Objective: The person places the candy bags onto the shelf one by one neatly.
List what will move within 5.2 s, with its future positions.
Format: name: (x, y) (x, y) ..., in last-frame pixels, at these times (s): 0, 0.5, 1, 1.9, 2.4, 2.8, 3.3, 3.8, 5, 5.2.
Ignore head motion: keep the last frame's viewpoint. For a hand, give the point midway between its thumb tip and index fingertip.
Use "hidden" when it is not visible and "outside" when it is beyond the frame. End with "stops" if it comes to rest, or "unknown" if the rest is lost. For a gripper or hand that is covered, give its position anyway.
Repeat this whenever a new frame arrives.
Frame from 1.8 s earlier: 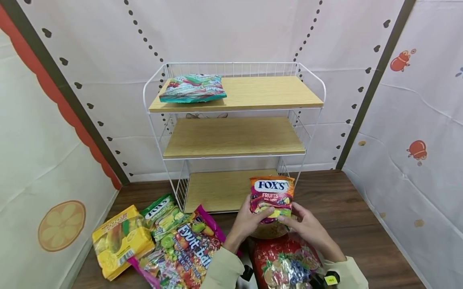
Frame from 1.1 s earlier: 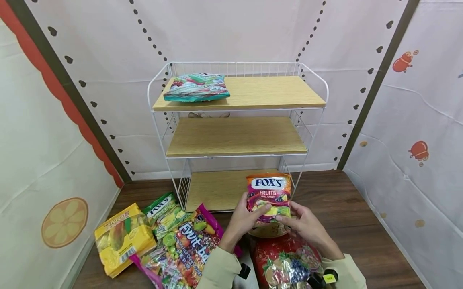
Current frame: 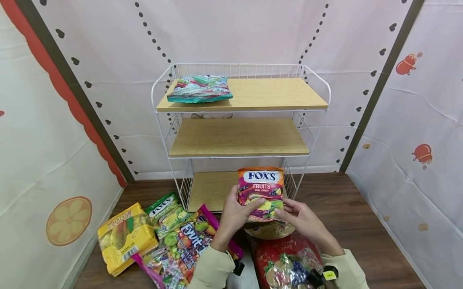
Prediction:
orange and pink Fox's Fruits candy bag: (261, 193) (263, 187) (266, 182) (269, 171) (271, 158) (271, 151) (272, 143) (273, 132) (273, 106) (272, 103)
left hand: (246, 190) (246, 188) (243, 188) (243, 185) (243, 177) (242, 170) (239, 162) (240, 157) (239, 131) (238, 127)
right hand: (267, 202) (266, 195) (270, 188) (275, 179) (277, 175) (275, 171) (276, 163) (280, 151) (279, 126) (278, 123)

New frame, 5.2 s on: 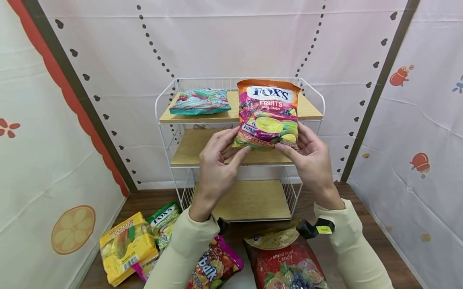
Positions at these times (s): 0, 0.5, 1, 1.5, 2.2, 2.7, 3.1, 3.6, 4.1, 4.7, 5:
orange and pink Fox's Fruits candy bag: (268, 114) (264, 111) (264, 111) (264, 109) (262, 107) (262, 108) (262, 108) (263, 107) (264, 104) stops
left hand: (236, 137) (233, 133) (231, 131) (231, 135) (231, 130) (230, 128) (232, 129) (233, 127) (235, 125) stops
right hand: (274, 133) (271, 127) (271, 124) (272, 120) (275, 119) (276, 122) (277, 121) stops

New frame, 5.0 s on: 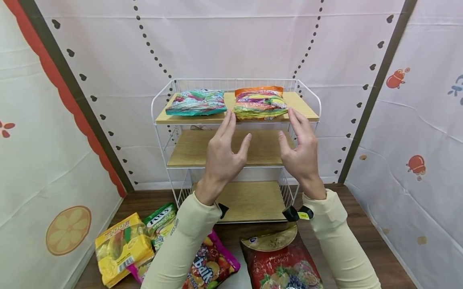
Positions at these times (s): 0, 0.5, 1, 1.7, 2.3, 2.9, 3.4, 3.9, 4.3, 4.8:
left hand: (233, 124) (234, 124) (235, 123) (228, 125) (216, 153) (194, 176) (167, 193) (143, 211) (127, 221) (108, 238)
right hand: (275, 120) (273, 119) (271, 118) (276, 119) (279, 135) (262, 155) (229, 172) (197, 187) (184, 198) (165, 218)

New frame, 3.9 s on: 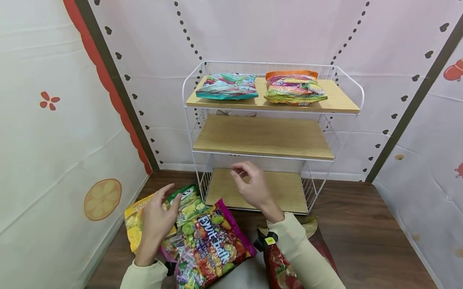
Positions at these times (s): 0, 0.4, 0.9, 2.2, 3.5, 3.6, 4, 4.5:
yellow Lot 100 gummy bag: (143, 221) (143, 221) (143, 221) (149, 217) (150, 217) (151, 216) (153, 209) (157, 202)
left hand: (169, 189) (154, 196) (137, 210) (126, 233) (128, 223) (128, 223) (131, 217) (134, 213)
right hand: (221, 171) (207, 180) (188, 197) (160, 227) (159, 225) (159, 224) (163, 220) (168, 203)

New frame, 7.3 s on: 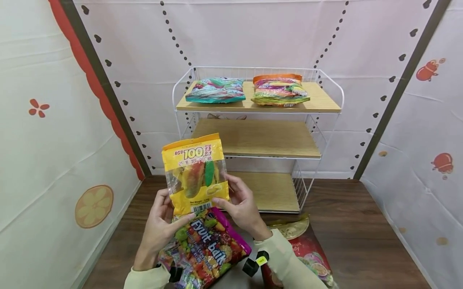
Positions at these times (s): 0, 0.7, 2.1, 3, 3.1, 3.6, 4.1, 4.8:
yellow Lot 100 gummy bag: (196, 173) (203, 168) (210, 148) (214, 142) stops
left hand: (178, 200) (183, 193) (189, 168) (192, 158) (193, 157) (191, 152) (188, 147) (187, 156)
right hand: (209, 185) (215, 179) (223, 162) (227, 155) (227, 154) (224, 150) (226, 148) (223, 159)

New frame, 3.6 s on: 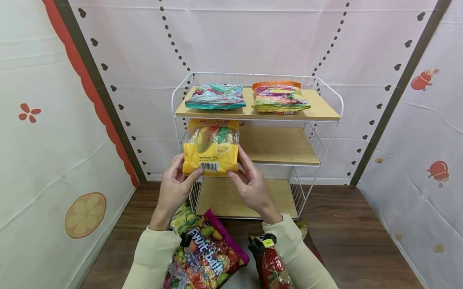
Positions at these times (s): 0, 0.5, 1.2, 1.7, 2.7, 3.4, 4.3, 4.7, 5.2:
yellow Lot 100 gummy bag: (211, 147) (213, 146) (212, 147) (212, 147) (212, 145) (213, 143) (216, 139) stops
left hand: (190, 159) (186, 153) (186, 164) (189, 166) (188, 166) (191, 164) (197, 162) stops
right hand: (224, 157) (225, 155) (222, 166) (219, 171) (219, 168) (219, 165) stops

